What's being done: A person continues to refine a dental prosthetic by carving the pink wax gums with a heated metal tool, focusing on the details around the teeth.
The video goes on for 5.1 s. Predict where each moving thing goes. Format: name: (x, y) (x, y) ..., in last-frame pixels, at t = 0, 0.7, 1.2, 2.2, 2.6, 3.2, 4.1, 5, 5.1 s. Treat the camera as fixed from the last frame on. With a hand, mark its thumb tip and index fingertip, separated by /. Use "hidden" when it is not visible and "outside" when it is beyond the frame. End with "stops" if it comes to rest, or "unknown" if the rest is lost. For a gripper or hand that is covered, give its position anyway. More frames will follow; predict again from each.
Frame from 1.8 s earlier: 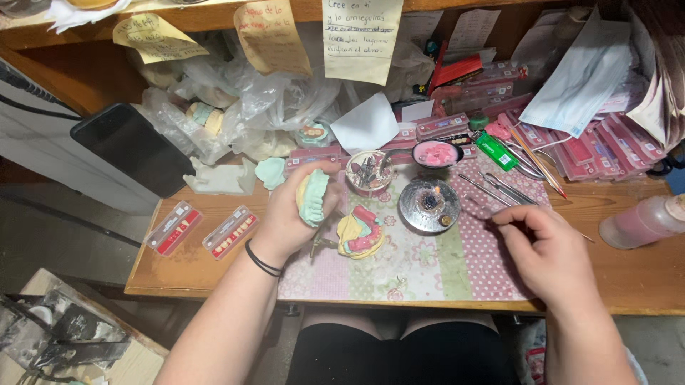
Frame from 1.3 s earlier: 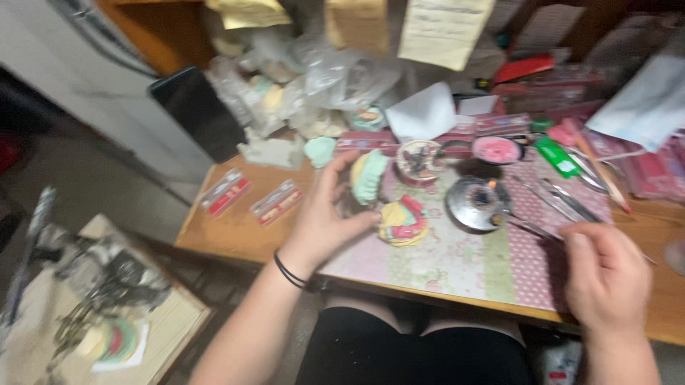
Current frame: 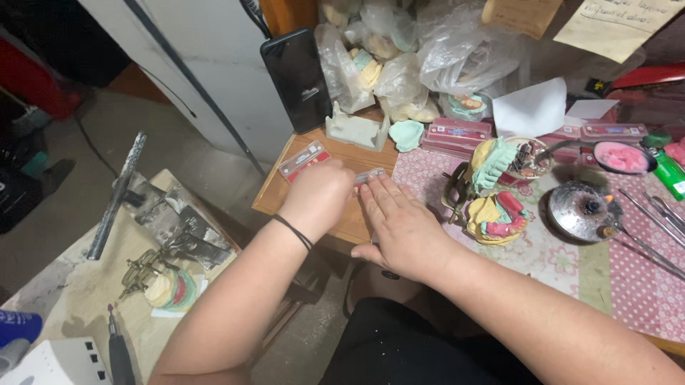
left hand: (346, 190)/(341, 195) (352, 188)/(344, 189) (345, 184)/(345, 182) (462, 229)/(436, 214) (515, 217)/(490, 132) (499, 213)/(481, 142) (504, 214)/(488, 145) stops
right hand: (352, 256)/(365, 188) (349, 257)/(365, 188) (350, 253)/(367, 185) (535, 249)/(535, 236) (510, 234)/(506, 222) (507, 241)/(506, 219) (502, 237)/(500, 225) (504, 239)/(505, 230) (506, 241)/(505, 230)

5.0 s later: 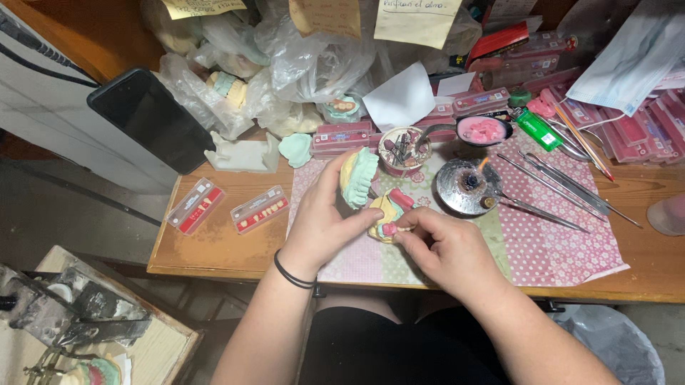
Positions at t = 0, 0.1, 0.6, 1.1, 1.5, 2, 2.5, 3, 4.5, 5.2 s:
dental articulator with plaster casts and wax denture: (375, 200) (374, 200) (378, 200) (367, 214) (408, 236) (411, 247) (403, 245) (406, 243) (392, 233) (389, 218)
left hand: (385, 216)/(355, 151) (385, 216)/(356, 150) (385, 189)/(356, 151) (374, 183)/(378, 162) (398, 199)/(397, 191) (399, 206)/(394, 208) (386, 207)/(389, 208) (397, 289)/(402, 208) (357, 225)/(379, 201) (360, 238)/(368, 232)
right hand: (401, 235)/(399, 226) (402, 236)/(399, 226) (402, 245)/(410, 210) (407, 262)/(415, 191) (405, 291)/(432, 184) (404, 296)/(420, 201) (400, 287)/(411, 203) (409, 281)/(419, 198) (390, 276)/(409, 190) (383, 277)/(412, 177)

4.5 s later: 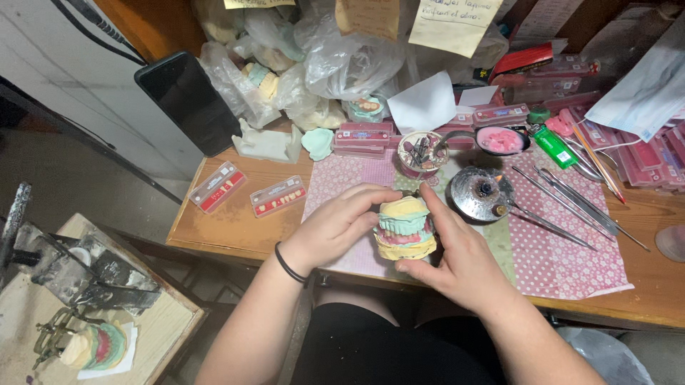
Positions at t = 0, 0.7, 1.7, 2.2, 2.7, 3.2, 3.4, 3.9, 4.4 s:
dental articulator with plaster casts and wax denture: (405, 228) (401, 213) stops
left hand: (375, 214)/(397, 194) (376, 227)/(383, 222) (384, 228)/(390, 228) (385, 229)/(390, 228) (379, 229)/(389, 219) (388, 234)/(392, 228) (389, 236)/(394, 229) (387, 235)/(394, 223) (387, 233)/(390, 227)

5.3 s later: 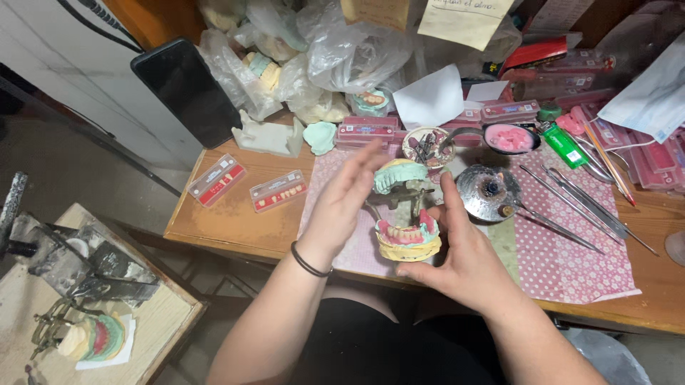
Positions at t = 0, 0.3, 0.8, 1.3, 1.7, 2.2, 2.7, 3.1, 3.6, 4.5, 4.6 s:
dental articulator with plaster casts and wax denture: (407, 212) (410, 226) (414, 230) (410, 232) (406, 229) (412, 231) (413, 235) (409, 215) (400, 205) stops
left hand: (368, 170)/(377, 140) (387, 201)/(406, 184) (410, 268)/(414, 192) (408, 259)/(415, 197) (392, 249)/(412, 190) (398, 256)/(418, 192) (378, 222)/(414, 184) (397, 205)/(412, 170) (384, 202)/(396, 168) stops
right hand: (397, 273)/(449, 174) (399, 268)/(449, 172) (406, 271)/(428, 189) (405, 271)/(426, 193) (411, 263)/(426, 194) (410, 268)/(428, 189) (412, 270)/(429, 195) (404, 266)/(423, 187) (410, 241)/(408, 230) stops

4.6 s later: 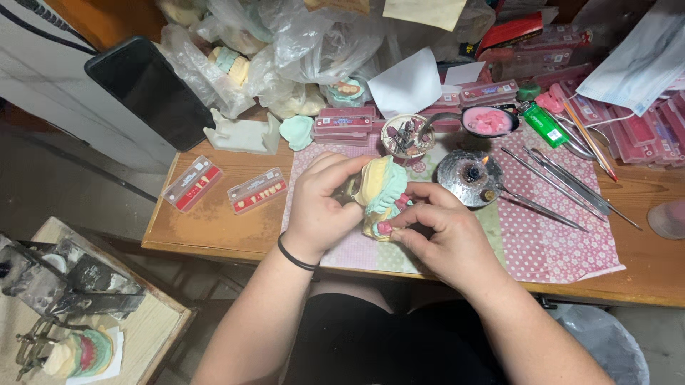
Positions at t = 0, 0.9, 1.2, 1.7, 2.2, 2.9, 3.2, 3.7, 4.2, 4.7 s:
dental articulator with plaster casts and wax denture: (380, 198) (366, 213) (397, 227) (401, 231) (410, 234) (432, 225) (411, 198) (427, 184) (425, 188) (421, 189)
metal wax carving tool: (543, 209) (543, 209) (543, 209) (543, 209) (543, 209) (543, 209) (545, 211) (567, 187) (556, 128) (548, 131)
left hand: (360, 196)/(371, 160) (362, 186)/(362, 171) (395, 198)/(409, 176) (376, 195)/(410, 189) (385, 262)/(403, 192) (420, 269)/(414, 202) (413, 256)/(384, 177) (439, 243)/(402, 172) (434, 247)/(400, 177) (432, 247)/(398, 177)
right hand: (390, 234)/(390, 222) (391, 257)/(410, 172) (391, 267)/(423, 171) (392, 269)/(409, 183) (408, 272)/(419, 184) (434, 255)/(450, 171) (544, 219)/(555, 220) (545, 190)/(569, 168) (573, 126)/(561, 120) (559, 129)/(545, 123)

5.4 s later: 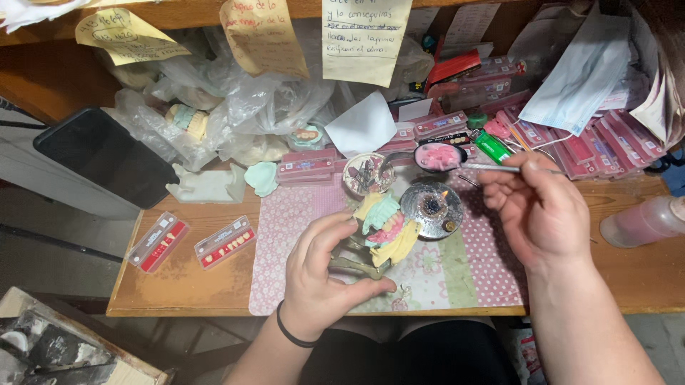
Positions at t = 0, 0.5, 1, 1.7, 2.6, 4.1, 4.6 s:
metal wax carving tool: (508, 169) (496, 202) (496, 202) (498, 203) (468, 231) (511, 179) (504, 178)
right hand: (526, 164)/(508, 165) (520, 199)/(504, 197) (520, 200)/(505, 199) (523, 201)/(507, 199) (498, 221)/(481, 226) (529, 179)/(519, 174) (519, 174)/(503, 172)

